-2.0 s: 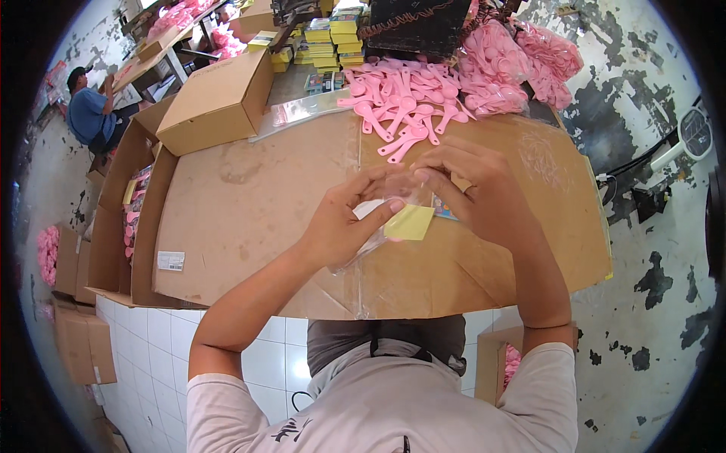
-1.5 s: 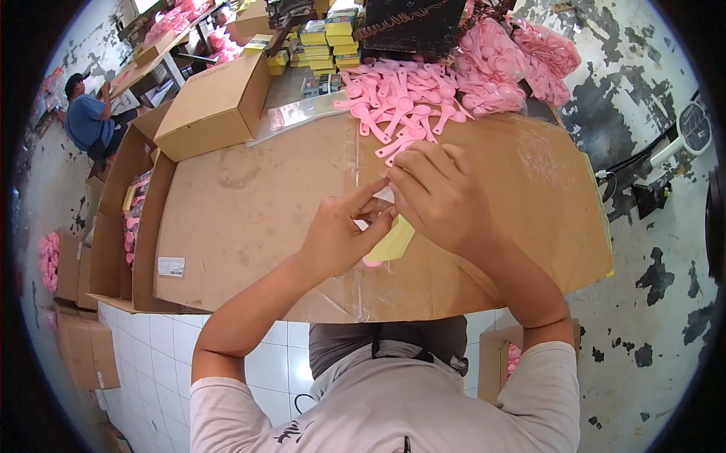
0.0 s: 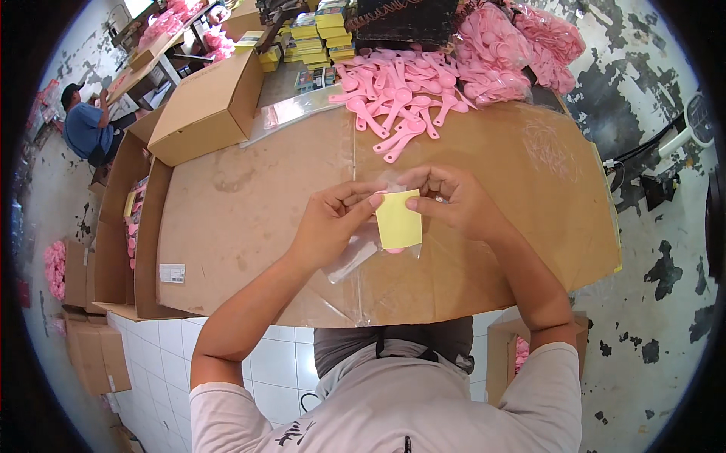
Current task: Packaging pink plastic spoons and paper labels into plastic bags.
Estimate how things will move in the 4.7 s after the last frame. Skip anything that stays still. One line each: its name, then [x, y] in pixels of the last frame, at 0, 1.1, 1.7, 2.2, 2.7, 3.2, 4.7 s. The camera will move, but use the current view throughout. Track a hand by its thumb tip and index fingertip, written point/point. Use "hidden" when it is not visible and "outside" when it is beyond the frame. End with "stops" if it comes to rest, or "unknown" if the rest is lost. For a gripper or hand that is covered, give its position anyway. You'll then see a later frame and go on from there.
clear bag with pink spoon and label: [398, 220] [402, 228] [395, 214] [130, 167] hidden hidden hidden
clear plastic bag: [354, 256] [354, 256] [354, 256] [354, 256] [372, 229] [360, 217] [372, 228]
blue and yellow paper label: [452, 205] [452, 205] [452, 205] [452, 205] [454, 197] [400, 211] [371, 229]
left hand: [376, 196]/[385, 186] [374, 205]/[383, 198] [378, 202]/[383, 182] [174, 175]/[181, 154] [369, 206]/[361, 193] [359, 184]/[354, 166] [381, 204]/[380, 178]
right hand: [410, 203]/[396, 185] [419, 202]/[411, 197] [417, 215]/[403, 185] [459, 190]/[457, 167] [460, 192]/[462, 183] [418, 212]/[411, 199] [414, 148]/[401, 133]

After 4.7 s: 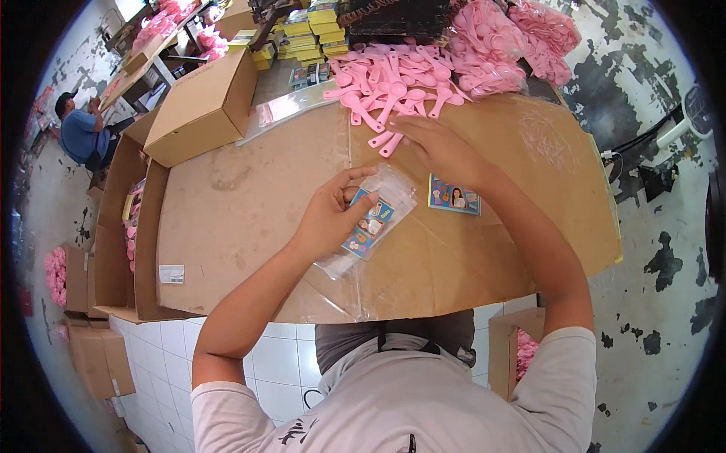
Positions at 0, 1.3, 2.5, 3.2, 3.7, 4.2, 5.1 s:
clear plastic bag: [368, 223] [380, 221] [397, 226] [399, 221] [389, 233] [389, 234] [392, 215]
blue and yellow paper label: [368, 224] [377, 225] [400, 232] [401, 227] [392, 235] [391, 237] [391, 219]
pink plastic spoon: [387, 135] [376, 233] [395, 204] [393, 247] [380, 260] [373, 266] [390, 248]
left hand: [376, 199]/[375, 173] [380, 197]/[383, 177] [385, 203]/[393, 172] [383, 200]/[392, 174] [380, 206]/[383, 180] [381, 211]/[383, 177] [372, 190]/[373, 171]
right hand: [408, 142]/[395, 128] [414, 172]/[395, 170] [410, 183]/[405, 176] [410, 170]/[403, 153] [402, 186]/[396, 171] [429, 152]/[430, 141] [424, 200]/[415, 173]

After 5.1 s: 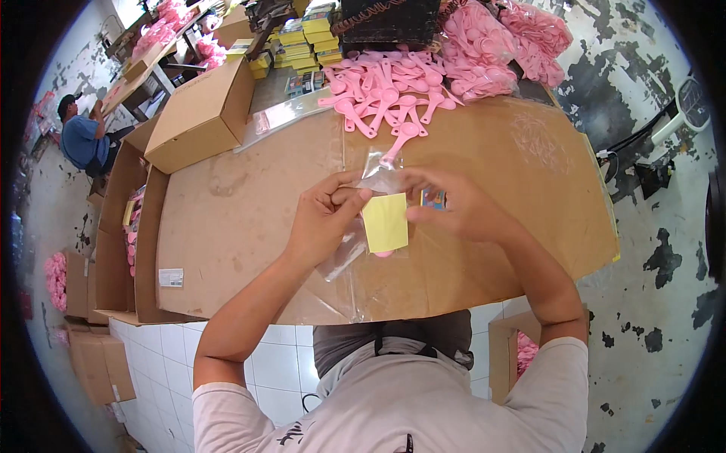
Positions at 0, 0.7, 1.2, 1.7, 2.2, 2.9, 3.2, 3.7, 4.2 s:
blue and yellow paper label: [385, 222] [390, 218] [390, 221] [394, 219] [387, 205] hidden hidden hidden hidden
clear plastic bag: [343, 257] [343, 257] [343, 257] [343, 257] [343, 257] [343, 257] [367, 223] [358, 222] [362, 210]
blue and yellow paper label: [433, 198] [433, 198] [433, 198] [433, 198] [433, 198] [433, 198] [455, 193] [401, 208] [418, 174]
left hand: [366, 194]/[367, 176] [366, 198]/[371, 191] [354, 190]/[369, 191] [366, 199]/[374, 190] [366, 207]/[370, 183] [277, 191]/[279, 176] [362, 196]/[355, 182] [358, 195]/[356, 189] [362, 193]/[352, 162]
right hand: [417, 203]/[408, 177] [405, 193]/[396, 187] [412, 193]/[402, 191] [409, 198]/[400, 185] [406, 210]/[393, 181] [455, 189]/[456, 174] [452, 185]/[453, 177] [405, 214]/[399, 202] [419, 183]/[414, 162]

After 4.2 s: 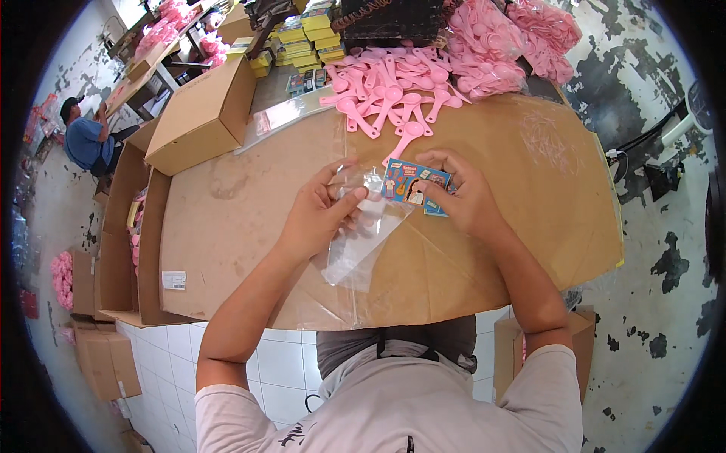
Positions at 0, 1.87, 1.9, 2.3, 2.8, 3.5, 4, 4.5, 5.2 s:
clear plastic bag: [361, 215] [371, 228] [373, 227] [373, 217] [377, 228] [377, 243] [376, 252] [376, 244] [383, 243]
blue and yellow paper label: [415, 183] [366, 232] [367, 231] [360, 226] [369, 234] [376, 247] [375, 256] [373, 249] [380, 249]
pink plastic spoon: [405, 140] [405, 140] [405, 140] [398, 154] [431, 160] [420, 171] [410, 182] [423, 172] [397, 199]
left hand: [362, 196]/[353, 164] [381, 221]/[377, 181] [379, 219]/[373, 180] [376, 203]/[378, 177] [382, 216]/[387, 195] [386, 220]/[389, 219] [389, 226]/[392, 226] [385, 220]/[384, 220] [386, 214]/[395, 215]
right hand: [421, 186]/[416, 163] [405, 202]/[396, 188] [406, 196]/[395, 183] [407, 160]/[394, 148] [434, 148]/[443, 111] [426, 160]/[434, 125] [414, 174]/[416, 137] [431, 156]/[442, 125] [411, 176]/[411, 155]

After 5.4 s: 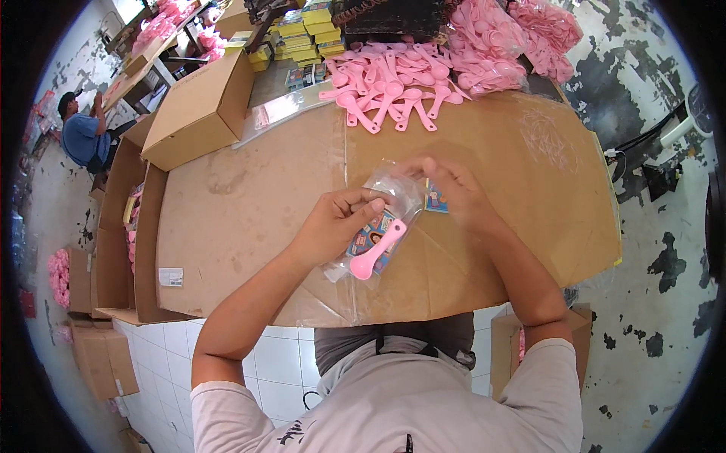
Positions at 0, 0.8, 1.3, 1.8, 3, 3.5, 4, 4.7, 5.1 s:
clear plastic bag: [378, 236] [403, 208] [383, 242] [380, 243] [388, 228] [392, 224] [390, 225] [390, 221] [395, 226]
blue and yellow paper label: [372, 240] [406, 216] [383, 246] [380, 248] [388, 232] [392, 227] [390, 227] [390, 221] [395, 225]
pink plastic spoon: [378, 250] [394, 204] [367, 274] [359, 277] [383, 263] [388, 260] [385, 261] [390, 254] [393, 259]
left hand: [379, 205]/[390, 206] [385, 226]/[395, 186] [380, 218]/[379, 178] [381, 217]/[385, 181] [374, 200]/[382, 200] [376, 193]/[382, 194] [371, 194]/[378, 194] [368, 196]/[374, 188] [365, 196]/[381, 192]
right hand: [414, 178]/[401, 162] [420, 193]/[420, 181] [398, 193]/[396, 176] [458, 144]/[457, 136] [546, 135]/[544, 114] [557, 123]/[553, 110] [574, 138]/[574, 123] [405, 194]/[396, 187] [418, 196]/[407, 193]

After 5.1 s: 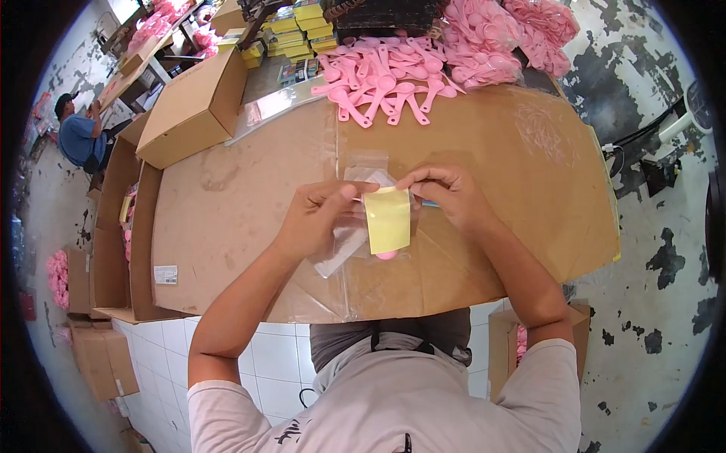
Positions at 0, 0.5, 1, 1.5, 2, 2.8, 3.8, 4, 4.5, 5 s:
clear plastic bag: [388, 221] [386, 213] [250, 186] hidden hidden hidden hidden hidden hidden hidden
blue and yellow paper label: [388, 220] [386, 212] [247, 180] hidden hidden hidden hidden hidden hidden hidden
pink plastic spoon: [386, 254] [385, 246] [272, 220] hidden hidden hidden hidden hidden hidden hidden
clear plastic bag: [341, 249] [341, 249] [341, 249] [341, 249] [358, 200] [387, 222] [363, 210] [365, 213] [366, 210] [371, 221]
blue and yellow paper label: [430, 203] [430, 203] [430, 203] [449, 191] [430, 175] [407, 208] [357, 217] [359, 219] [362, 209] [368, 219]
pink plastic spoon: [415, 108] [415, 108] [415, 108] [415, 108] [415, 108] [415, 108] [419, 112] [435, 121] [418, 156] [408, 179]
left hand: [357, 190]/[373, 187] [359, 193]/[369, 182] [220, 193]/[230, 176] [341, 179]/[334, 165] [358, 180]/[357, 160] [388, 217]/[385, 177] [367, 189]/[370, 171] [367, 193]/[370, 173] [370, 192]/[370, 167] [376, 206]/[380, 178]
right hand: [411, 190]/[401, 187] [402, 206]/[393, 181] [427, 184]/[425, 164] [452, 178]/[455, 168] [431, 166]/[429, 156] [404, 204]/[396, 188] [420, 121]/[416, 101] [442, 130]/[435, 112] [428, 147]/[425, 140] [414, 170]/[410, 160]

